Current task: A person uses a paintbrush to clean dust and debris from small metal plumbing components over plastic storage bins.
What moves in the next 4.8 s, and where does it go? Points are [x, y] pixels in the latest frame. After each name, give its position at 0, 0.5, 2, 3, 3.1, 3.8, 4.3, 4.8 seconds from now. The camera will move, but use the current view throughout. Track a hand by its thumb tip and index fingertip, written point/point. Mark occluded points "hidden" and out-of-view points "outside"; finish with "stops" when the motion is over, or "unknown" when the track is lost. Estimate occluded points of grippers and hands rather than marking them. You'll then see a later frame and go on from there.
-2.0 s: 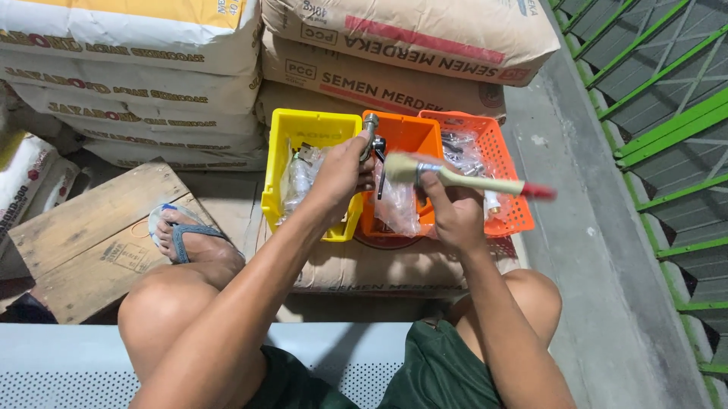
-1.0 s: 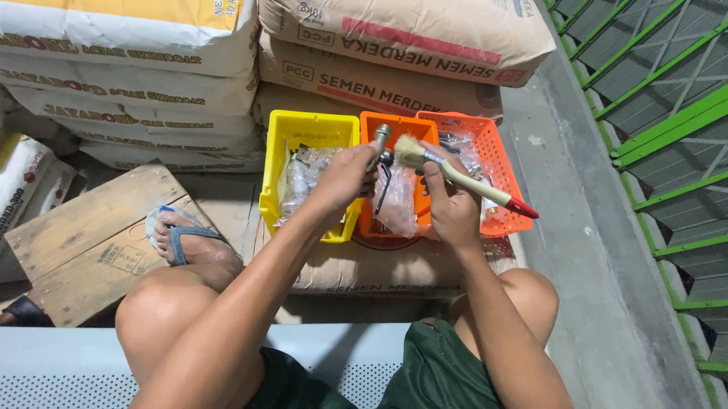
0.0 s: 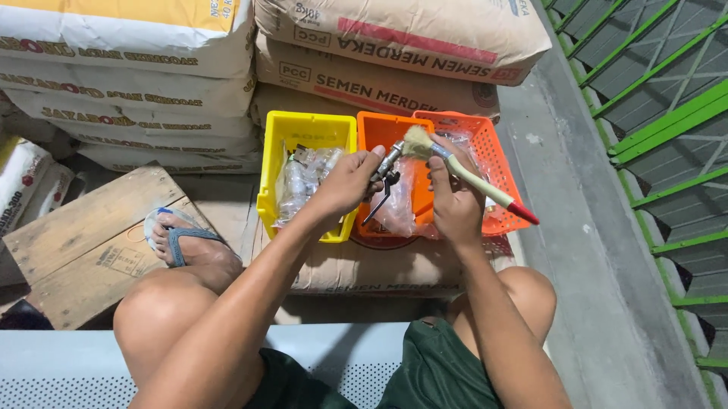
paintbrush with cream handle and red tip: [468, 176] [463, 179] [477, 159] [485, 169] [490, 162] [446, 170] [433, 182] [427, 181]
metal faucet with black lever: [384, 172] [382, 169] [412, 153] [375, 139] [375, 140] [373, 149] [365, 131] [372, 137]
left hand: [382, 148]/[382, 175] [375, 145]/[378, 173] [391, 143]/[407, 159] [377, 138]/[383, 138] [378, 142]/[379, 140] [383, 152]/[389, 149] [351, 143]/[361, 135] [365, 146]/[369, 131]
right hand: [438, 154]/[433, 135] [418, 171]/[409, 166] [420, 180]/[431, 168] [480, 172]/[445, 171] [479, 161]/[451, 158] [461, 150]/[427, 134] [432, 162]/[412, 166] [431, 163]/[407, 168]

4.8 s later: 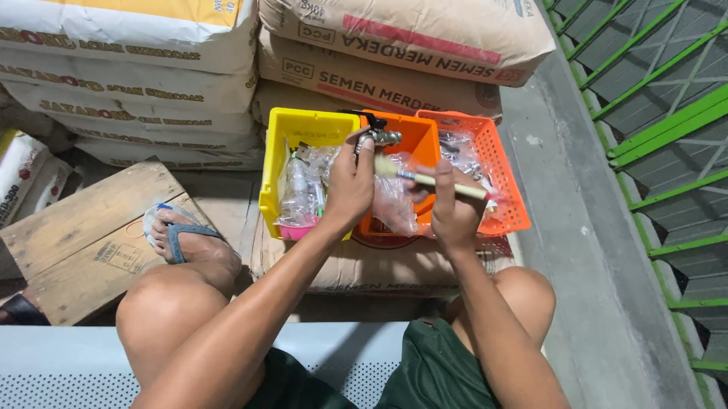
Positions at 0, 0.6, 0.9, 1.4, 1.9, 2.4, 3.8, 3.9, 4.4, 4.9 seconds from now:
paintbrush with cream handle and red tip: [432, 181] [436, 172] [432, 175] [434, 180] [446, 177] [414, 205] [453, 161] [430, 171] [442, 169] [404, 154]
metal faucet with black lever: [377, 135] [374, 137] [374, 138] [373, 136] [370, 143] [354, 146] [394, 156] [403, 163] [419, 159] [404, 173]
left hand: [370, 144]/[373, 129] [370, 144]/[378, 132] [367, 148]/[376, 142] [371, 145]/[380, 141] [355, 138]/[357, 134] [338, 140]/[361, 157] [384, 134]/[383, 135] [399, 149]/[394, 142] [397, 177]/[412, 149] [395, 195]/[394, 168]
right hand: [437, 162]/[412, 167] [444, 165]/[427, 152] [446, 162]/[420, 163] [433, 166]/[415, 160] [454, 165]/[434, 159] [409, 202]/[393, 188] [454, 150]/[432, 139] [437, 169]/[411, 156] [438, 163]/[430, 174] [434, 159]/[423, 139]

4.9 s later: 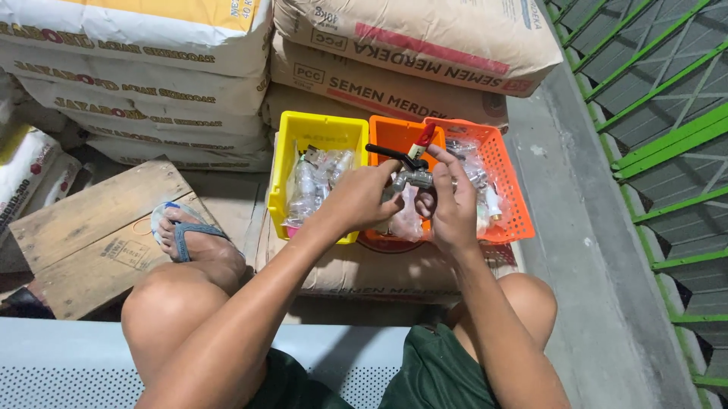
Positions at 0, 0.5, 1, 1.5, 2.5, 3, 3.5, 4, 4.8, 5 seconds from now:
paintbrush with cream handle and red tip: [411, 159] [363, 125] [375, 135] [378, 140] [363, 125] [360, 124] [381, 140] [389, 145] [366, 122] [376, 137]
metal faucet with black lever: [411, 177] [427, 166] [429, 162] [438, 158] [437, 158] [441, 156] [447, 183] [455, 177] [421, 200] [425, 199]
left hand: [401, 199]/[400, 172] [376, 123]/[370, 121] [385, 143]/[385, 128] [387, 148]/[389, 138] [367, 122]/[372, 120] [364, 121]/[368, 117] [392, 139]/[388, 132] [398, 152]/[401, 135] [374, 120]/[378, 112] [390, 142]/[391, 127]
right hand: [441, 164]/[430, 144] [442, 167]/[435, 152] [446, 166]/[431, 160] [445, 173]/[438, 148] [444, 160]/[432, 152] [432, 167]/[436, 164] [437, 173]/[436, 145] [479, 154]/[441, 142] [428, 181]/[393, 190] [422, 178]/[404, 211]

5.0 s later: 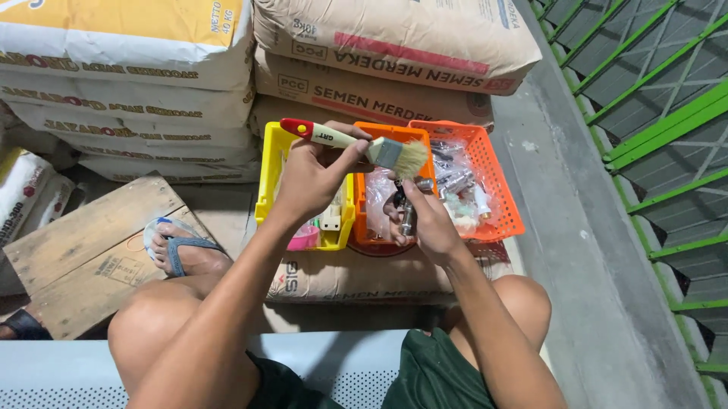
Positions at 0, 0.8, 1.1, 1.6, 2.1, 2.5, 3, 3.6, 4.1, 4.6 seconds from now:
paintbrush with cream handle and red tip: [355, 144] [370, 160] [365, 160] [349, 152] [355, 157] [353, 153] [349, 145] [342, 139] [344, 136] [356, 146]
metal faucet with black lever: [409, 202] [411, 195] [419, 188] [409, 183] [404, 179] [399, 180] [411, 177] [402, 181] [395, 178] [406, 171]
left hand: [368, 148]/[369, 134] [385, 161]/[388, 146] [378, 164]/[379, 146] [362, 157]/[365, 145] [368, 161]/[370, 144] [365, 159]/[368, 139] [361, 150]/[359, 132] [358, 150]/[359, 134] [357, 142]/[359, 125] [363, 162]/[375, 146]
right hand: [406, 181]/[390, 215] [399, 197]/[393, 190] [412, 197]/[412, 192] [429, 185]/[413, 175] [418, 190]/[411, 176] [403, 197]/[409, 164] [418, 188]/[411, 164] [406, 199]/[404, 169] [404, 197]/[402, 168] [414, 190]/[409, 167]

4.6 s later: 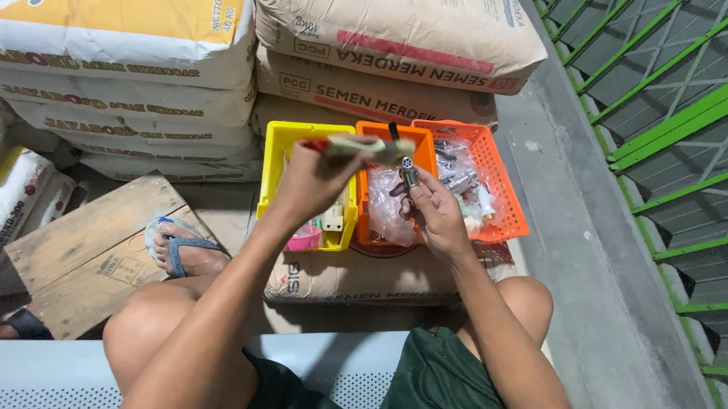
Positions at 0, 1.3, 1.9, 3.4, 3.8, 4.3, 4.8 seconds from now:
paintbrush with cream handle and red tip: [358, 148] [357, 147] [343, 133] [352, 140] [351, 138] [357, 146] [362, 152]
left hand: [365, 163]/[377, 147] [365, 164]/[368, 153] [355, 141]/[357, 127] [363, 151]/[361, 150] [361, 148]/[359, 136] [369, 162]/[374, 151] [374, 167]/[380, 152]

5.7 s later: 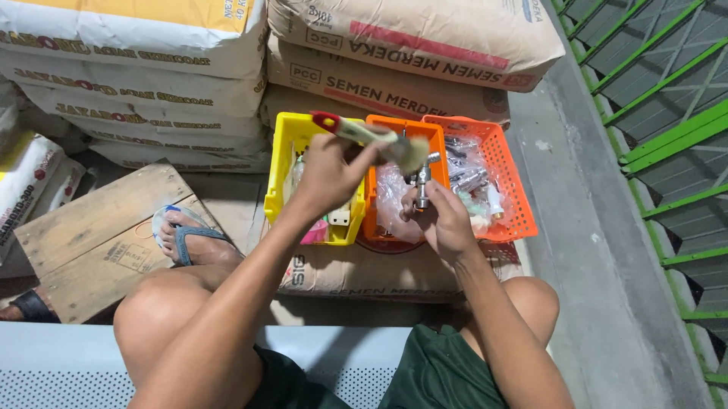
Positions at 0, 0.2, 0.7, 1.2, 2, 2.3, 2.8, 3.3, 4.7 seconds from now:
paintbrush with cream handle and red tip: [372, 136] [357, 125] [352, 123] [384, 154] [358, 126] [379, 148] [384, 152] [359, 128] [383, 153]
metal faucet with black lever: [421, 180] [421, 182] [417, 182] [424, 178] [411, 174] [410, 172] [413, 167] [412, 173] [417, 190]
left hand: [387, 153]/[391, 134] [369, 136]/[373, 119] [368, 134]/[373, 119] [396, 161]/[406, 144] [370, 134]/[371, 120] [380, 156]/[395, 139] [383, 161]/[394, 151] [366, 138]/[375, 121] [396, 167]/[398, 156]
right hand: [431, 185]/[415, 197] [434, 188]/[423, 204] [428, 189]/[420, 207] [434, 184]/[421, 190] [422, 189]/[423, 164] [425, 188]/[427, 158] [427, 185]/[426, 158] [425, 187]/[415, 165] [427, 186]/[417, 199]

